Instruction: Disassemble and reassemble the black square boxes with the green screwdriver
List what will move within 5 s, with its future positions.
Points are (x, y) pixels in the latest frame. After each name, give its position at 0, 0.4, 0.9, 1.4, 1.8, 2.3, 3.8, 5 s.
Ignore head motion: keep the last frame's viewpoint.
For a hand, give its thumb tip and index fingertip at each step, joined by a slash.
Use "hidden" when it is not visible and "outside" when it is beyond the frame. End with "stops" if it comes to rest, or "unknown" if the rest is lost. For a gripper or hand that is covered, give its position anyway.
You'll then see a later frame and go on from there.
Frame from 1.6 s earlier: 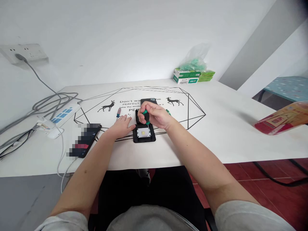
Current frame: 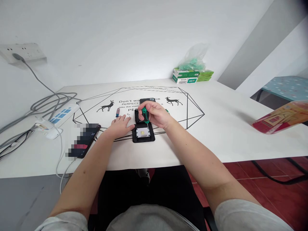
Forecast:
green and black screwdriver: (146, 116) (149, 117) (148, 118) (147, 115) (147, 116) (147, 115) (146, 113) (151, 106)
right hand: (146, 104)/(140, 109) (146, 105)/(145, 107) (148, 108)/(145, 110) (147, 103)/(143, 106) (145, 104)/(143, 103) (146, 102)/(144, 104) (141, 107)/(139, 101) (151, 95)/(153, 93)

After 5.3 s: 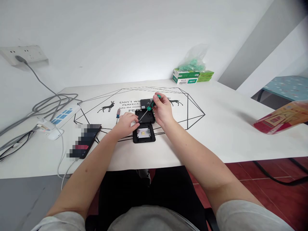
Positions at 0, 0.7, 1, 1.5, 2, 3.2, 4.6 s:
green and black screwdriver: (151, 106) (152, 108) (152, 108) (152, 108) (152, 108) (153, 108) (176, 113)
left hand: (138, 123)/(138, 124) (122, 117)/(123, 120) (119, 115)/(119, 119) (121, 116)/(122, 120) (121, 115)/(124, 115) (124, 116)/(129, 115) (136, 124)/(138, 122)
right hand: (153, 94)/(156, 94) (151, 95)/(154, 96) (152, 95)/(153, 96) (151, 95)/(153, 96) (151, 95)/(153, 96) (153, 93)/(154, 96) (147, 138)/(146, 134)

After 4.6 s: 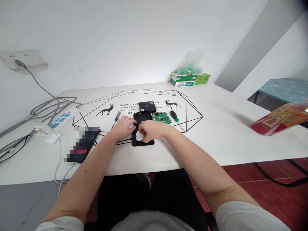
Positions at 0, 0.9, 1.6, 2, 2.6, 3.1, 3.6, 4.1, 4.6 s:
silver metal plate with yellow pad: (141, 135) (159, 135) stops
green circuit board: (162, 118) (162, 118) (158, 118) (159, 114) (136, 120) (137, 118) (138, 118) (141, 118) (140, 119)
left hand: (135, 127)/(137, 124) (135, 127)/(134, 126) (135, 127)/(134, 125) (135, 126)/(134, 121) (138, 128)/(134, 118) (137, 123)/(133, 117) (135, 123)/(135, 119) stops
right hand: (146, 141)/(145, 137) (158, 134)/(157, 129) (166, 127)/(162, 126) (159, 116)/(158, 116) (144, 122)/(142, 122) (143, 120)/(142, 120) (142, 123)/(140, 120) (146, 124)/(149, 122) (147, 124)/(149, 122)

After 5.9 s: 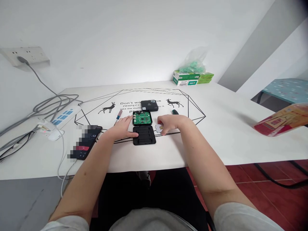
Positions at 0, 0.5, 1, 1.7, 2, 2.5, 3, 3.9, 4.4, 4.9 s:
green and black screwdriver: (175, 112) (175, 112) (175, 112) (175, 112) (175, 112) (175, 112) (163, 110) (145, 107) (142, 111) (144, 108)
silver metal plate with yellow pad: (159, 129) (145, 129) (143, 133) stops
left hand: (138, 134)/(133, 116) (137, 135)/(132, 120) (137, 135)/(131, 121) (138, 134)/(131, 121) (138, 134)/(131, 120) (138, 134)/(131, 121) (137, 133)/(131, 121) (126, 121)/(125, 111) (130, 124)/(130, 117) (127, 119)/(128, 117)
right hand: (164, 136)/(160, 126) (147, 136)/(148, 129) (144, 141)/(146, 133) (143, 143)/(145, 134) (145, 142)/(146, 135) (144, 142)/(145, 136) (152, 114)/(155, 109) (144, 107)/(148, 105) (142, 113)/(143, 108) (145, 107)/(148, 105)

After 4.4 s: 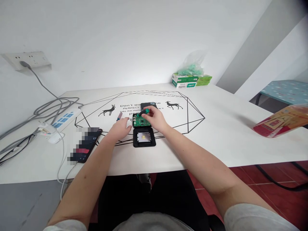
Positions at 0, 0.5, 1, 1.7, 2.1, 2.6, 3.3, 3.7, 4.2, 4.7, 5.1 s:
green and black screwdriver: (142, 114) (144, 111) (147, 108) (147, 108) (147, 108) (147, 108) (140, 115) stops
left hand: (130, 126)/(130, 119) (127, 121)/(128, 119) (128, 118)/(129, 116) (130, 120)/(130, 117) (132, 122)/(131, 118) (136, 128)/(135, 124) (135, 134)/(140, 133) (135, 134)/(139, 133) (136, 134)/(138, 134) (136, 133)/(140, 133) (134, 126)/(137, 126)
right hand: (142, 115)/(143, 111) (144, 109)/(148, 107) (150, 103)/(154, 106) (149, 104)/(153, 106) (149, 104)/(153, 106) (149, 105)/(152, 99) (141, 117)/(136, 105) (141, 117)/(136, 106) (142, 118)/(136, 107) (138, 118)/(141, 107) (144, 114)/(139, 109)

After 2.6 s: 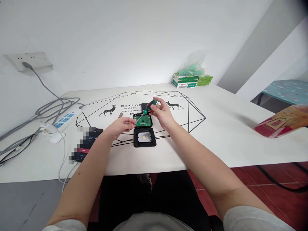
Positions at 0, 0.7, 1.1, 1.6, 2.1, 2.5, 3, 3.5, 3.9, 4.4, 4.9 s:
green and black screwdriver: (148, 108) (141, 115) (140, 115) (141, 116) (143, 115) (141, 116) (143, 115) (145, 115) (145, 115) (143, 115) (145, 114)
left hand: (136, 128)/(135, 124) (136, 134)/(140, 133) (136, 134)/(140, 133) (136, 134)/(139, 134) (137, 133)/(140, 133) (134, 126)/(137, 126) (120, 121)/(112, 117) (128, 122)/(125, 116) (136, 129)/(137, 124) (138, 130)/(138, 125) (138, 130)/(138, 124)
right hand: (150, 105)/(152, 99) (141, 117)/(137, 105) (142, 117)/(136, 106) (142, 118)/(136, 107) (139, 118)/(142, 107) (145, 114)/(140, 109) (142, 116)/(141, 108) (144, 113)/(144, 107) (142, 115)/(144, 108) (143, 116)/(141, 109) (143, 114)/(144, 108)

